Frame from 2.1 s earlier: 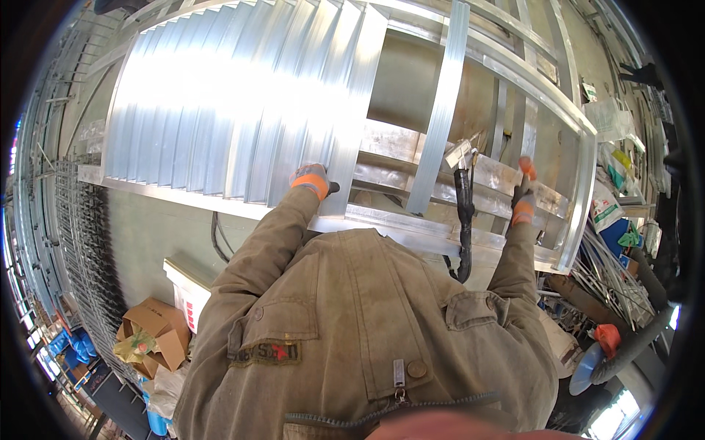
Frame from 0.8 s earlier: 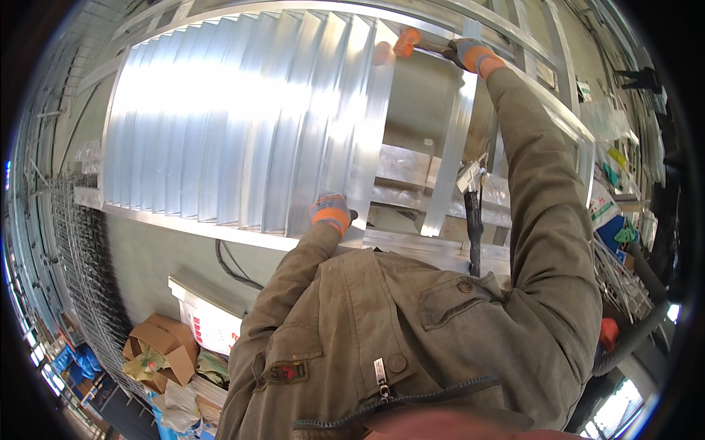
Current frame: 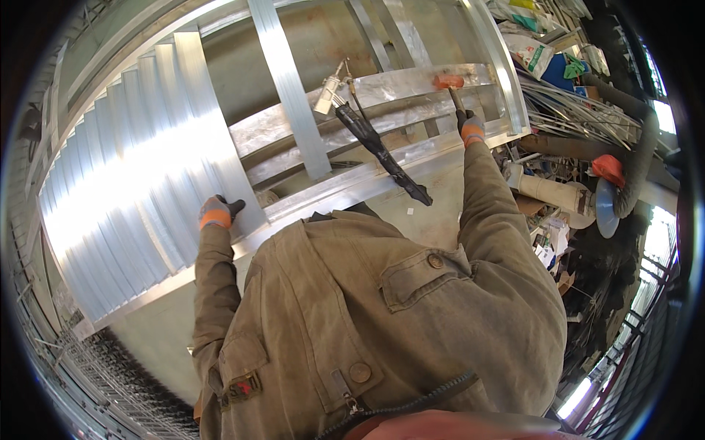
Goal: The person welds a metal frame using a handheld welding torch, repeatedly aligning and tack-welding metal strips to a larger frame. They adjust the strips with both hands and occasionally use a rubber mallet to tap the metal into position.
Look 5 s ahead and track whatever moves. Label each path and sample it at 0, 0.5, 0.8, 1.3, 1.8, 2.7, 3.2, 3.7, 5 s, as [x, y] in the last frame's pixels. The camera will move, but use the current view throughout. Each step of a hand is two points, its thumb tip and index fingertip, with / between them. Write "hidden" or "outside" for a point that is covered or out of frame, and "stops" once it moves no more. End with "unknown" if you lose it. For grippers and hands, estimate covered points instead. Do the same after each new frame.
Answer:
handheld welding torch: [335, 101] [335, 101] [335, 101] [367, 87] [314, 131] [280, 185] [285, 190] stops
long aluminium slat: [215, 132] [223, 173] stops
right hand: [458, 110]/[464, 113] [436, 106]/[449, 93] [349, 132]/[355, 104] [371, 115]/[370, 86] [332, 153]/[314, 139] [296, 196]/[282, 190] [301, 198]/[288, 193] [297, 203]/[291, 198] [304, 195]/[294, 189]

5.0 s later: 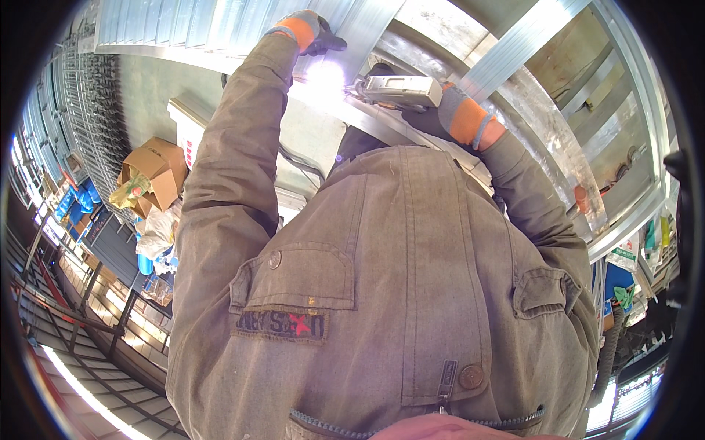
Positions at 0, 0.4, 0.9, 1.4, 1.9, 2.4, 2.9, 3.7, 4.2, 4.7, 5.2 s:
handheld welding torch: [402, 92] [406, 94] [410, 95] [492, 113] [563, 206] [550, 229] [547, 223] [537, 217] [526, 200] [519, 195] [540, 187]
long aluminium slat: [524, 36] [524, 36] [524, 36] [524, 36] [534, 40] [564, 81] [538, 45] [553, 50] [523, 12] outside [460, 1]
left hand: [344, 49]/[324, 47] [345, 49]/[323, 47] [345, 47]/[325, 46] [351, 30]/[333, 26] [493, 95]/[472, 33] [521, 116]/[508, 66] [485, 64]/[479, 58] [473, 114]/[472, 64] [461, 73]/[456, 50] [396, 58]/[384, 42] [389, 60]/[377, 46]
right hand: [406, 115]/[403, 97] [410, 115]/[409, 99] [430, 112]/[425, 102] [476, 138]/[478, 110] [540, 200]/[559, 194] [532, 225]/[546, 223] [529, 222]/[543, 218] [518, 217]/[533, 214] [508, 203]/[524, 194] [501, 198]/[517, 192] [522, 189]/[536, 183]

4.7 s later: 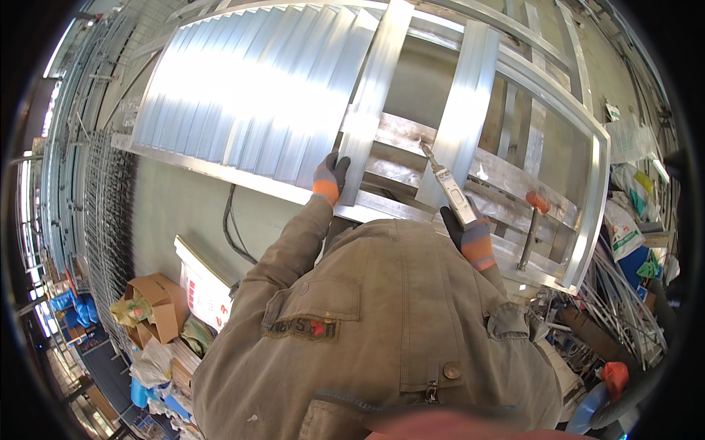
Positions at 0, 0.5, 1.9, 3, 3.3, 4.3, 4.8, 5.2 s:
handheld welding torch: [454, 196] [471, 187] [514, 180] [489, 179] [482, 175] stops
long aluminium slat: [373, 97] [370, 101] [365, 101] [355, 126] [353, 132] [352, 139] stops
left hand: [348, 158]/[339, 153] [344, 162]/[336, 158] [339, 159]/[332, 155] [342, 163]/[326, 165] stops
right hand: [445, 210]/[455, 200] [461, 200]/[471, 191] [504, 182]/[513, 188] [483, 193]/[498, 179] [385, 188]/[388, 182] [341, 197]/[354, 201] [346, 189]/[352, 192] [470, 168]/[480, 161]

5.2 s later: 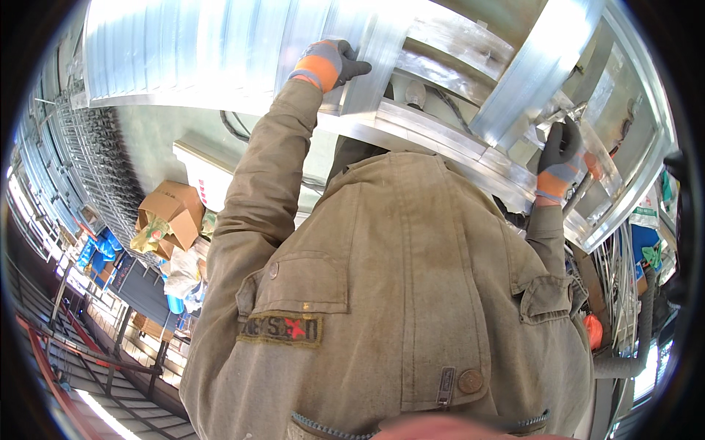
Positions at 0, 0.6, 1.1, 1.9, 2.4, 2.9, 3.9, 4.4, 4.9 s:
handheld welding torch: [559, 124] [555, 128] [593, 145] [430, 116] [428, 117] [429, 114] [436, 114] [442, 114] [447, 121]
right hand: [549, 123]/[561, 116] [544, 144]/[564, 133] [578, 154]/[579, 148] [436, 140]/[426, 116] [433, 139]/[422, 118] [446, 136]/[435, 119] [445, 133]/[437, 112] [471, 129]/[465, 120] [458, 142]/[452, 125]

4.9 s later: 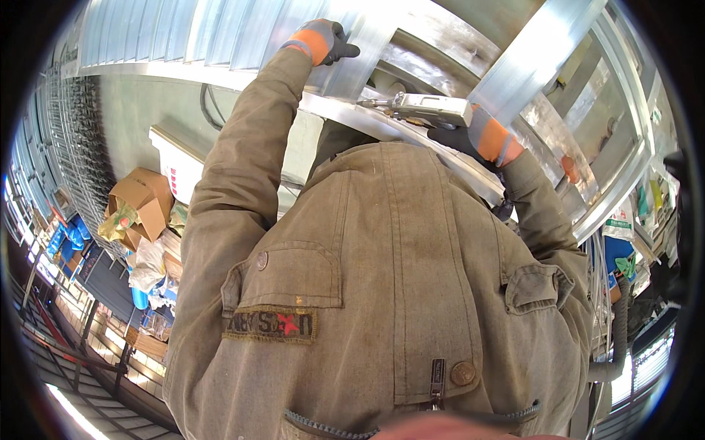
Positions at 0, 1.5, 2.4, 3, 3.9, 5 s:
handheld welding torch: [432, 110] [550, 131] stops
long aluminium slat: [529, 59] [529, 59] [513, 25] [466, 12] [441, 3] outside
left hand: [356, 53]/[337, 49] [461, 116]/[453, 92] [481, 104]/[475, 102] [401, 126]/[390, 117] [391, 95]/[362, 72] [391, 86]/[363, 65]
right hand: [441, 131]/[436, 115] [481, 114]/[493, 113] [482, 87]/[463, 90] [414, 59]/[418, 56] [398, 42]/[442, 41] [398, 34]/[441, 37]

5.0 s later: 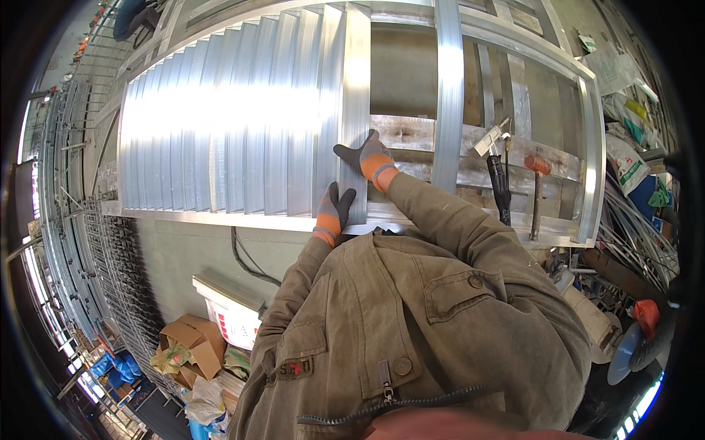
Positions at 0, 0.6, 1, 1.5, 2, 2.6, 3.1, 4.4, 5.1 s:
long aluminium slat: [356, 108] [357, 108] [358, 109] [357, 137] [359, 144] [358, 147] [357, 148] [356, 157] [356, 156]
right hand: [338, 150]/[372, 135] [339, 151]/[374, 135] [341, 150]/[374, 134] [367, 208]/[370, 203] [368, 209]/[372, 211] [366, 207]/[372, 208] [364, 208]/[371, 210] [364, 208]/[368, 211] [491, 165]/[511, 154]

